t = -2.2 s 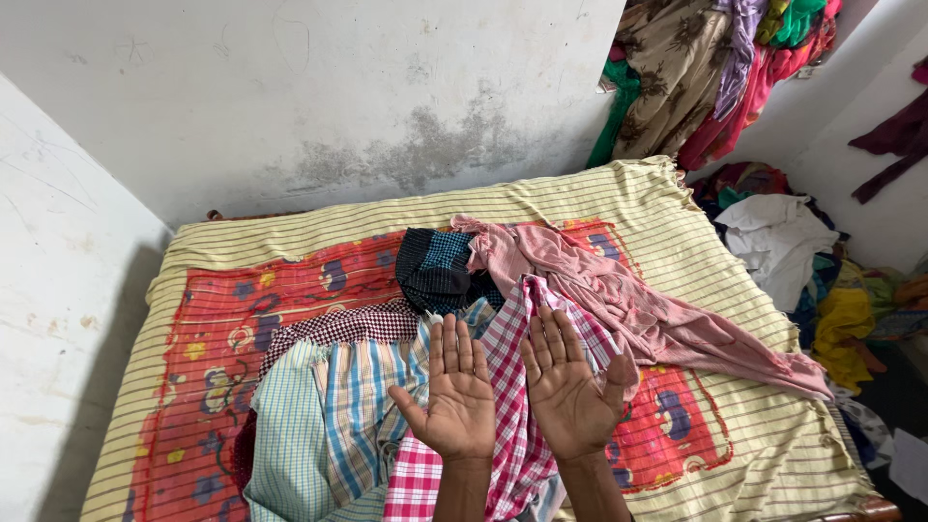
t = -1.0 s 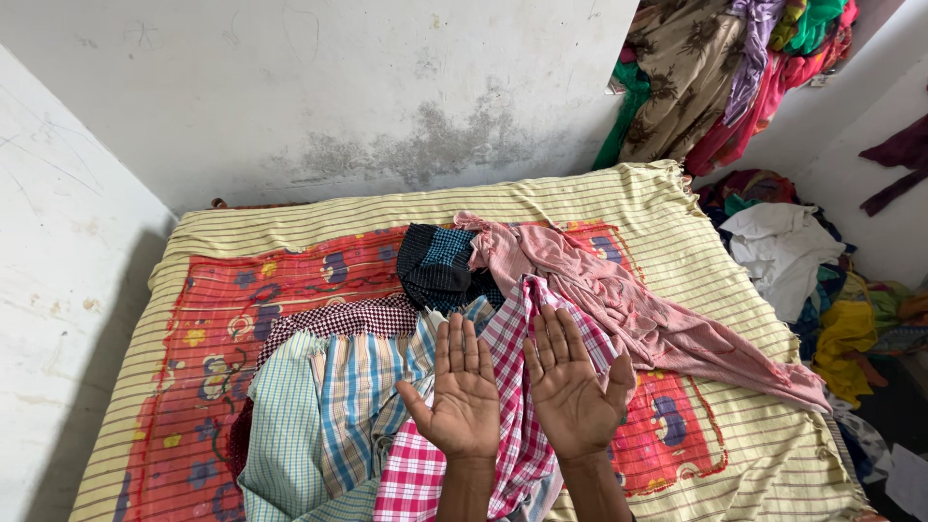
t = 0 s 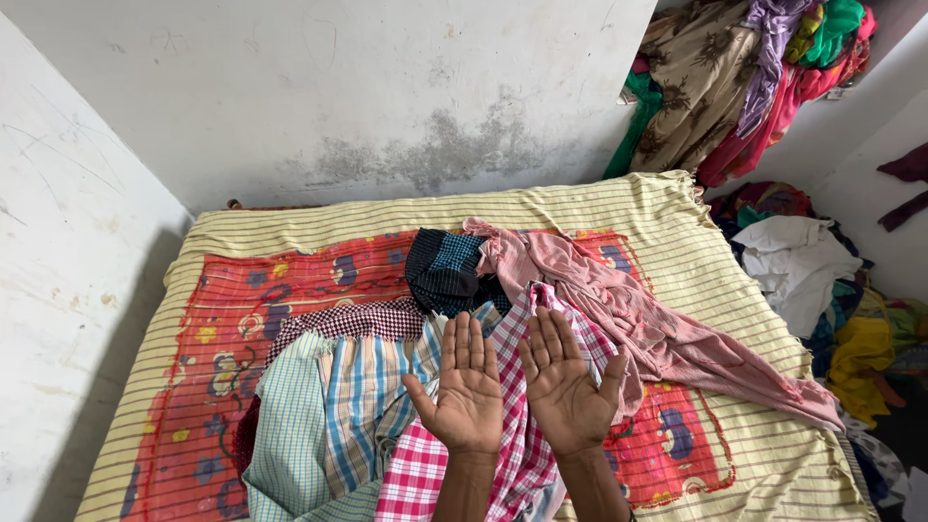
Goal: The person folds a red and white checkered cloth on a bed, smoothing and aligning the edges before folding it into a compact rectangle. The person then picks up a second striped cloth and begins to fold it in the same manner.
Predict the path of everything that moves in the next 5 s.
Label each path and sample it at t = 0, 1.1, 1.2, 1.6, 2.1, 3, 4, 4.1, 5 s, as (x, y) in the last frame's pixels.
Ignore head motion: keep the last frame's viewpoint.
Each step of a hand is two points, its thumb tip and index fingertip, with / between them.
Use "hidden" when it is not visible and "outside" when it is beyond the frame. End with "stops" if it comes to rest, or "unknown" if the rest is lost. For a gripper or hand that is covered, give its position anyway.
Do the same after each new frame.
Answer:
red and white checkered cloth: (515, 403) (515, 403) (515, 403) (515, 403) (515, 403) (517, 495) (528, 483) (526, 495) (505, 492)
left hand: (403, 376)/(453, 323) (465, 452)/(497, 420) (467, 456)/(498, 424) (498, 470)/(502, 446) (497, 444)/(479, 420) (484, 421)/(468, 408) (499, 428)/(497, 423) (507, 440)/(509, 433) (461, 447)/(459, 440)
right hand: (627, 352)/(553, 313) (604, 454)/(567, 418) (594, 460)/(563, 426) (577, 492)/(560, 442) (563, 471)/(553, 440) (494, 440)/(496, 444) (553, 434)/(554, 427) (529, 431)/(522, 426) (517, 438)/(524, 440)

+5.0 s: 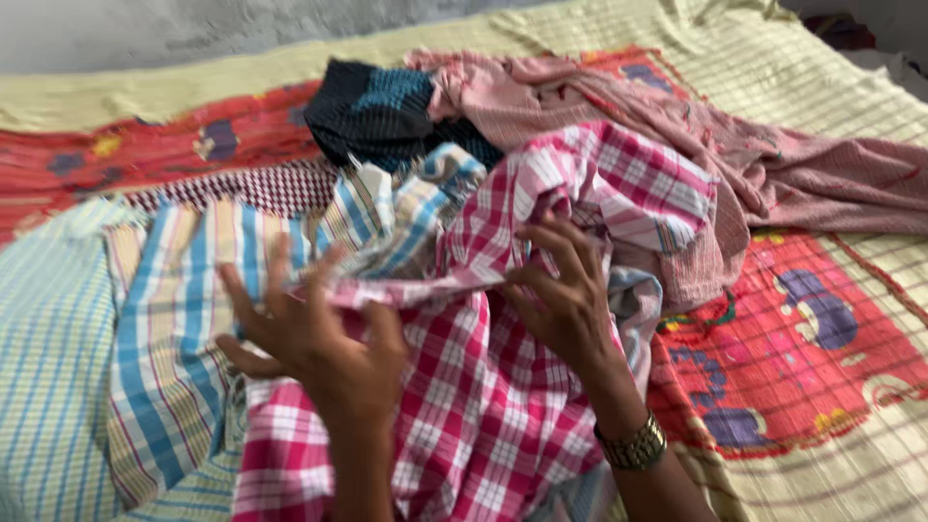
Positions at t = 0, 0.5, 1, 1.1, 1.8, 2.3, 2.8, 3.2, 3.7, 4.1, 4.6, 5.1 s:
red and white checkered cloth: (471, 355) (464, 379) (476, 376) (486, 386) (497, 363) (525, 346) (488, 304) (514, 303) (491, 291) (515, 330) (516, 349) (519, 353)
left hand: (363, 294)/(350, 270) (459, 303)/(432, 275) (482, 311)/(473, 297) (487, 323)/(480, 302) (507, 318)/(487, 285) (482, 316)/(481, 308) (336, 264)/(330, 257) (473, 280)/(477, 266) (408, 255)/(393, 251) (482, 275)/(473, 268) (454, 301)/(455, 282) (418, 272)/(411, 263)
right hand: (501, 287)/(517, 286) (499, 285)/(510, 282) (510, 276)/(504, 261) (492, 294)/(487, 282) (497, 297)/(499, 290) (510, 278)/(514, 272) (524, 251)/(539, 258) (498, 282)/(505, 271) (615, 225)/(596, 221) (528, 279)/(518, 257) (555, 249)/(556, 238) (513, 320)/(512, 304)

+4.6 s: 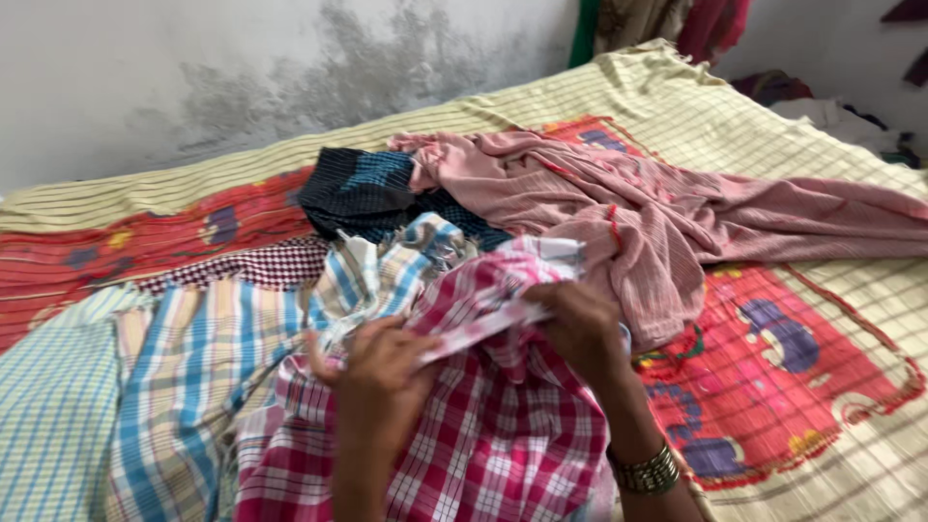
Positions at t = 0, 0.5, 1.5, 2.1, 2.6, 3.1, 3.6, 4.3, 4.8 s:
red and white checkered cloth: (478, 413) (472, 422) (458, 404) (408, 457) (453, 427) (465, 417) (386, 516) outside outside
left hand: (438, 366)/(437, 348) (402, 340)/(395, 332) (411, 345)/(399, 336) (498, 394)/(491, 372) (438, 346)/(436, 337) (452, 363)/(454, 337) (456, 412)/(450, 387) (363, 488)/(350, 486) (520, 444)/(499, 377)
right hand: (532, 310)/(531, 300) (497, 381)/(494, 366) (521, 327)/(527, 307) (493, 389)/(474, 367) (548, 310)/(549, 289) (533, 305)/(524, 282) (493, 431)/(458, 359) (730, 411)/(733, 358) (773, 442)/(766, 393)

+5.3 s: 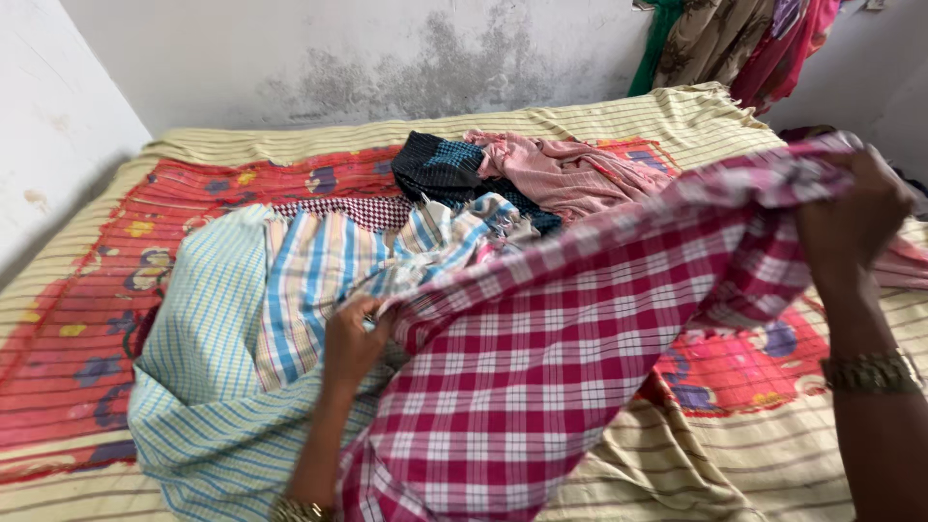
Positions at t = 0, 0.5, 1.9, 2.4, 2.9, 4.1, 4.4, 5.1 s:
red and white checkered cloth: (544, 341) (450, 312) (492, 298) (426, 339) (450, 349) (462, 330) stops
left hand: (396, 310)/(383, 313) (345, 324)/(341, 332) (284, 344)/(275, 362) (332, 379)/(310, 367) (493, 385)/(468, 358) (546, 388)/(541, 352) (534, 370)/(534, 356) (559, 389)/(543, 383)
right hand: (819, 185)/(837, 173) (497, 184)/(498, 119) (595, 71)/(576, 80) (465, 245)/(488, 230) (564, 357)/(579, 377) (556, 393)/(542, 344) (561, 378)/(557, 358) (580, 379)/(587, 363)

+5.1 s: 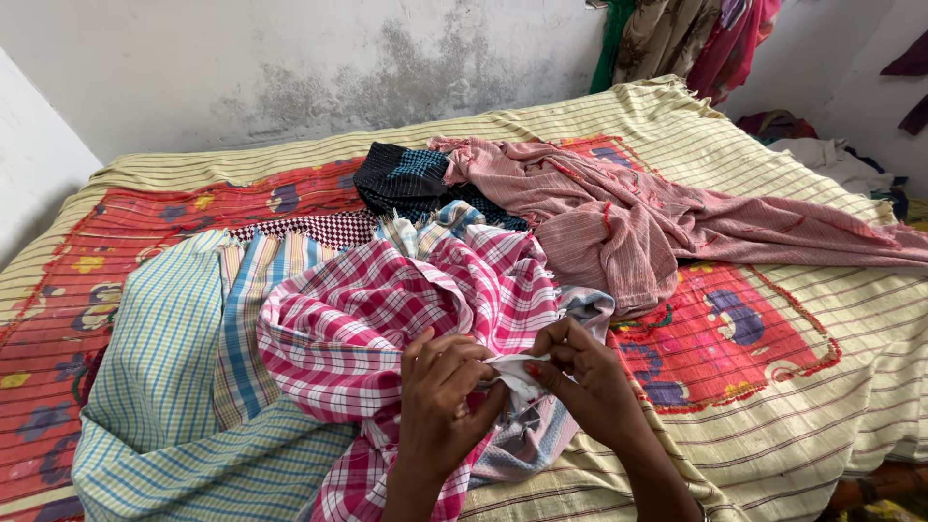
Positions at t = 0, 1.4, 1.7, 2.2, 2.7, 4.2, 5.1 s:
red and white checkered cloth: (406, 326) (416, 329) (412, 335) (415, 352) (420, 350) (457, 354) (440, 339)
left hand: (509, 381)/(493, 376) (442, 355)/(439, 351) (388, 352)/(394, 354) (438, 392)/(438, 376) (415, 381)/(407, 366) (416, 334)/(406, 319) (494, 364)/(488, 355)
right hand: (532, 369)/(539, 352) (539, 380)/(537, 366) (545, 378)/(543, 364) (565, 364)/(567, 347) (584, 406)/(588, 385) (648, 297)/(662, 286) (543, 388)/(544, 331)

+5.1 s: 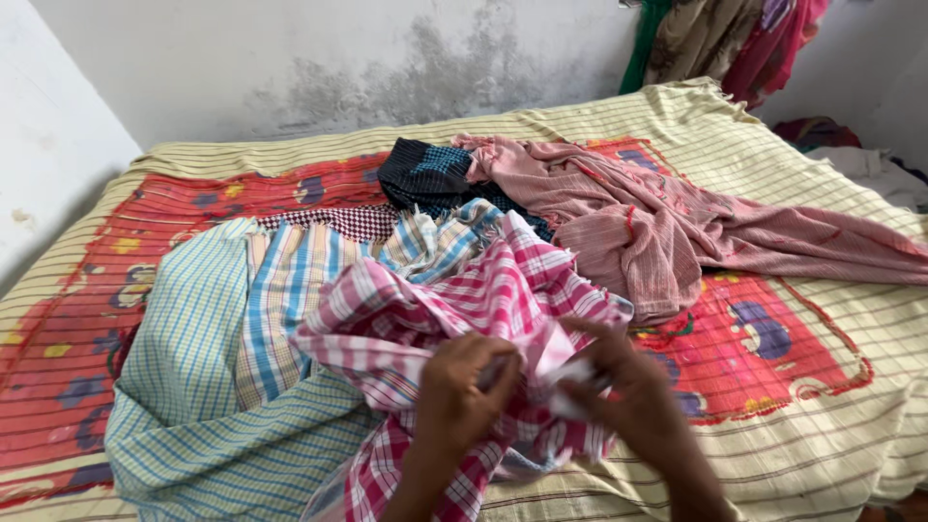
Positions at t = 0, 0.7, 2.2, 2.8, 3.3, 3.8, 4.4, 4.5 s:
red and white checkered cloth: (464, 334) (514, 355) (470, 254) (433, 127) (419, 280) (432, 382) (440, 378) (447, 371)
left hand: (518, 362)/(512, 352) (523, 377)/(515, 366) (169, 124)/(206, 117) (258, 114)/(231, 59) (93, 279)/(79, 260) outside/(153, 481) (560, 442)/(560, 393) (544, 430)/(546, 409)
right hand: (566, 389)/(569, 331) (663, 332)/(668, 307) (668, 141)/(675, 126) outside (728, 329)/(728, 310) (790, 390)/(783, 372) (544, 462)/(543, 443) (552, 452)/(559, 411)

